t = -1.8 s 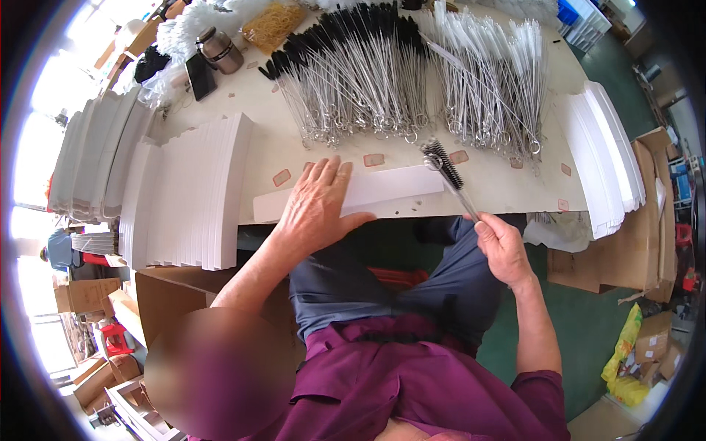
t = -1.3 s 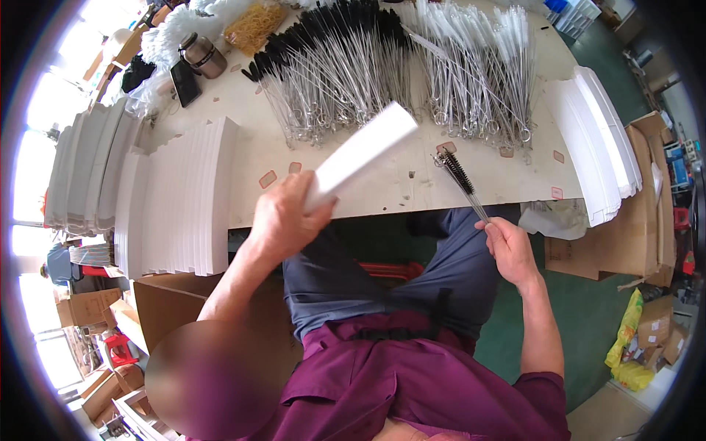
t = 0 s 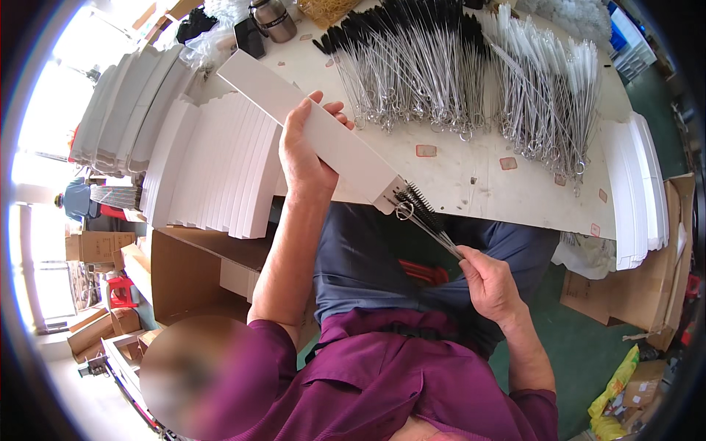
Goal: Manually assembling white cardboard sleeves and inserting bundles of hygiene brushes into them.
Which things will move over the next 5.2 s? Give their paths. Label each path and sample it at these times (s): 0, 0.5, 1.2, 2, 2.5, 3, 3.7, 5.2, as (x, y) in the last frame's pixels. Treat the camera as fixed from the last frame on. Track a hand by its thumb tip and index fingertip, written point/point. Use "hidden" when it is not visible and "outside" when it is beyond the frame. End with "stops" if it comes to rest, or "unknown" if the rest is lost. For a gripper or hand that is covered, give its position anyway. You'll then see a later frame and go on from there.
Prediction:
white cardboard sleeve: (313, 129) (313, 133) (310, 141) (345, 159) (360, 198) (345, 250) (358, 252) (371, 255)
bundle of black-bristled wire brushes: (431, 224) (425, 226) (421, 230) (438, 218) (446, 220) (454, 221) (438, 225) hidden
left hand: (304, 102)/(320, 94) (307, 110)/(323, 101) (297, 119)/(319, 108) (344, 141)/(365, 136) (399, 273)/(403, 239) (397, 255)/(401, 217) (405, 253)/(401, 219) (409, 256)/(405, 215)
right hand: (463, 261)/(458, 247) (461, 264)/(454, 253) (452, 266)/(438, 269) (431, 228)/(426, 207) (451, 229)/(444, 224) (453, 217)/(460, 192) (456, 210)/(439, 202) (430, 243)/(424, 228)

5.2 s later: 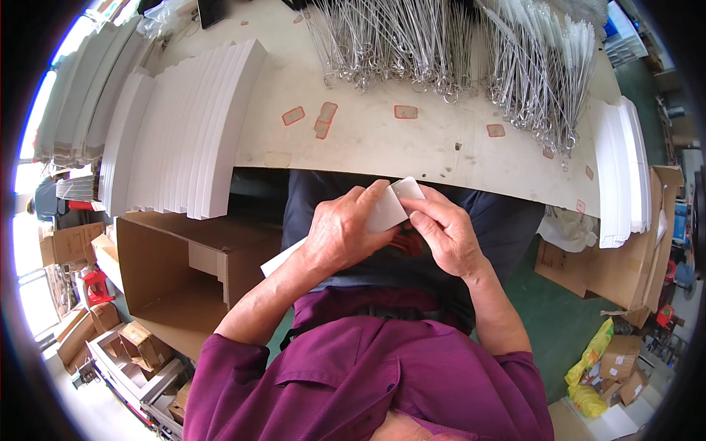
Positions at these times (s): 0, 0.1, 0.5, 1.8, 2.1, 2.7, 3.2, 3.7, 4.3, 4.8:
white cardboard sleeve: (344, 228) (347, 227) (359, 223) (355, 239) (354, 239) (368, 227) (364, 231) (142, 142) hidden hidden
left hand: (386, 227)/(381, 183) (390, 230)/(385, 182) (404, 233)/(399, 181) (407, 238)/(397, 196) (403, 236)/(396, 196) (394, 227)/(390, 193) (377, 238)/(369, 203) (150, 150)/(142, 144) (152, 141)/(141, 126) (326, 136)/(324, 118)
right hand: (411, 215)/(403, 197) (414, 216)/(404, 199) (421, 212)/(416, 186) (415, 202)/(417, 210) (412, 208)/(412, 211) (386, 222)/(399, 187) (423, 192)/(423, 166) (425, 145)/(420, 140) (429, 152)/(428, 145) (595, 220)/(614, 211)

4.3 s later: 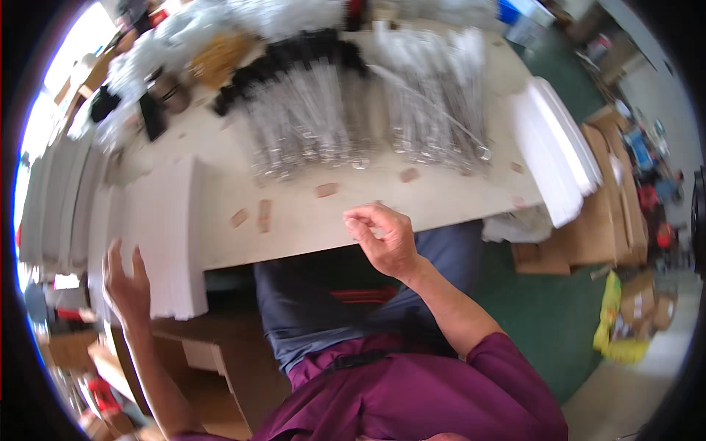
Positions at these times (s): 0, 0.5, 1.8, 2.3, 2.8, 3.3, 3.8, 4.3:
white cardboard sleeve: hidden (552, 149) (365, 227) (331, 239) (319, 242) (310, 249) (318, 248) (329, 246)
left hand: (131, 257)/(118, 244) (275, 229)/(268, 214) (351, 273)/(352, 238) (373, 255)/(377, 207) (361, 248)/(362, 206) (361, 256)/(363, 215) (365, 257)/(370, 220) (368, 259)/(366, 217)
right hand: (360, 219)/(358, 213) (546, 207)/(561, 189) (427, 258)/(422, 224) (415, 253)/(409, 216) (398, 244)/(412, 215) (408, 238)/(403, 232) (420, 234)/(407, 236) (401, 254)/(396, 214)

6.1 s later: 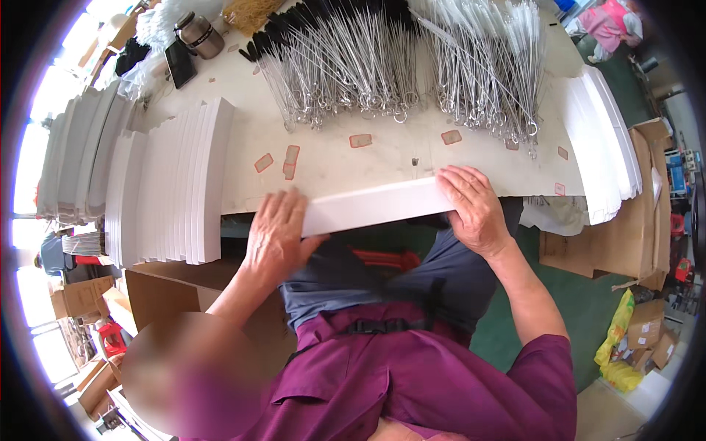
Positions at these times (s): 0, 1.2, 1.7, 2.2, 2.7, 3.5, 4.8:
white cardboard sleeve: (373, 205) (347, 271) (345, 279) (346, 280) (355, 271) (355, 277) (360, 264)
left hand: (321, 235)/(301, 190) (392, 253)/(385, 205) (396, 255)/(384, 217) (397, 255)/(379, 218) (395, 257)/(383, 222) (391, 264)/(381, 233) (382, 256)/(374, 227)
right hand: (442, 205)/(440, 176) (395, 232)/(395, 230) (392, 236)/(394, 216) (388, 228)/(391, 227) (396, 225)/(403, 234) (391, 237)/(399, 244) (374, 253)/(378, 224)

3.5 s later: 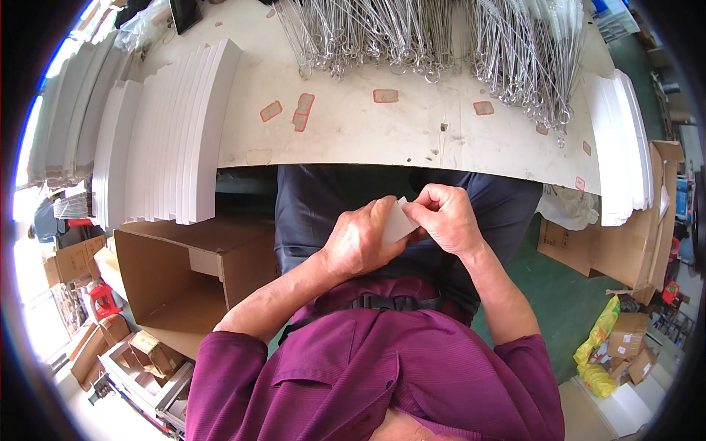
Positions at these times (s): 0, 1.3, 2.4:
white cardboard sleeve: (362, 245) (369, 230) (327, 227)
left hand: (401, 234)/(394, 199) (392, 224)/(388, 192) (331, 227)/(331, 204)
right hand: (406, 205)/(413, 214) (385, 220)/(392, 189) (379, 168)/(379, 139)

